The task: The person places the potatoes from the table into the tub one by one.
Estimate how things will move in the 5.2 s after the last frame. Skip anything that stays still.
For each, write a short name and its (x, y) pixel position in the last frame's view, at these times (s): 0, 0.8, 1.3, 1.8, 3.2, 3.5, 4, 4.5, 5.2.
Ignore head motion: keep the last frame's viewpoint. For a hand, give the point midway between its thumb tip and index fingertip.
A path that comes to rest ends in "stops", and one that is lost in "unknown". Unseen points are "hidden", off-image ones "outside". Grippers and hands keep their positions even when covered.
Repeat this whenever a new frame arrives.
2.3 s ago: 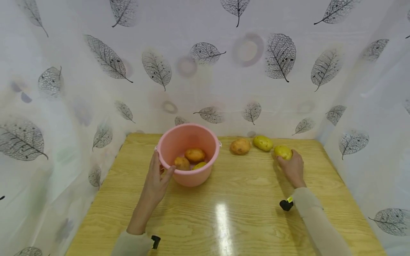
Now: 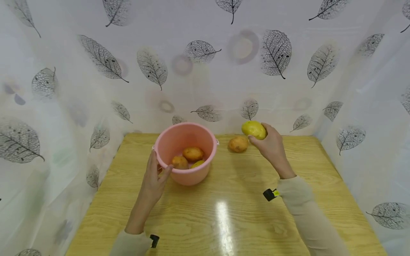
large yellow-green potato: (254, 130) (215, 132) (198, 139) (195, 142) (187, 158) stops
right hand: (254, 130) (215, 132) (197, 140) (194, 145) (214, 133) (226, 131) (249, 131) (264, 130) (269, 133)

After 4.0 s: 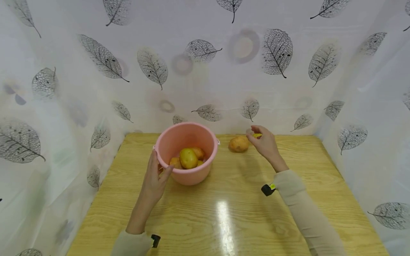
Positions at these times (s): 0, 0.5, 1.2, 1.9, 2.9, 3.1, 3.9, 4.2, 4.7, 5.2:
oblong yellow-green potato: (258, 136) (258, 136) (258, 136) (259, 140) (260, 139) (260, 139) (265, 132) (268, 129) (270, 122) (271, 121)
right hand: (249, 131) (265, 129) (270, 133) (267, 139) (263, 140) (263, 141) (267, 134) (270, 130) (273, 123) (272, 121)

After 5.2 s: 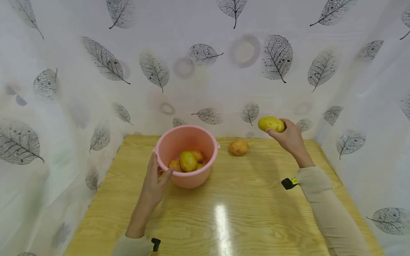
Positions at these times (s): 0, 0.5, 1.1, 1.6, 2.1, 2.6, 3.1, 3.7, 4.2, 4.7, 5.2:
oblong yellow-green potato: (271, 124) (256, 127) (230, 130) (212, 135) (207, 140) (204, 159) stops
right hand: (272, 125) (258, 127) (231, 131) (212, 135) (206, 141) (207, 142) (213, 138) (224, 138) (236, 137) (245, 138) (245, 142)

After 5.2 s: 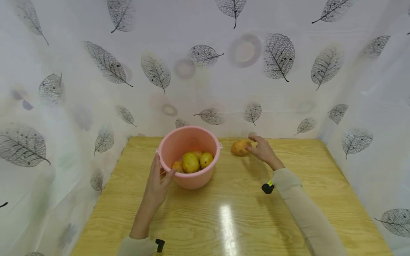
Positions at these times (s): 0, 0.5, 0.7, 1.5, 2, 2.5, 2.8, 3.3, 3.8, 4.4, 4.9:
orange-brown potato: (241, 148) (240, 147) (240, 147) (241, 147) (240, 147) (240, 147) (242, 147) (246, 144) (248, 136) (241, 129) (224, 127)
right hand: (248, 142) (247, 145) (246, 145) (245, 147) (244, 147) (243, 147) (245, 147) (250, 145) (252, 137) (245, 129) (227, 127)

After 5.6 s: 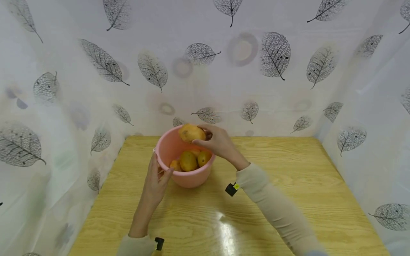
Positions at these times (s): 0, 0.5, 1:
orange-brown potato: (192, 134) (182, 143) (173, 160)
right hand: (194, 135) (182, 146) (181, 150)

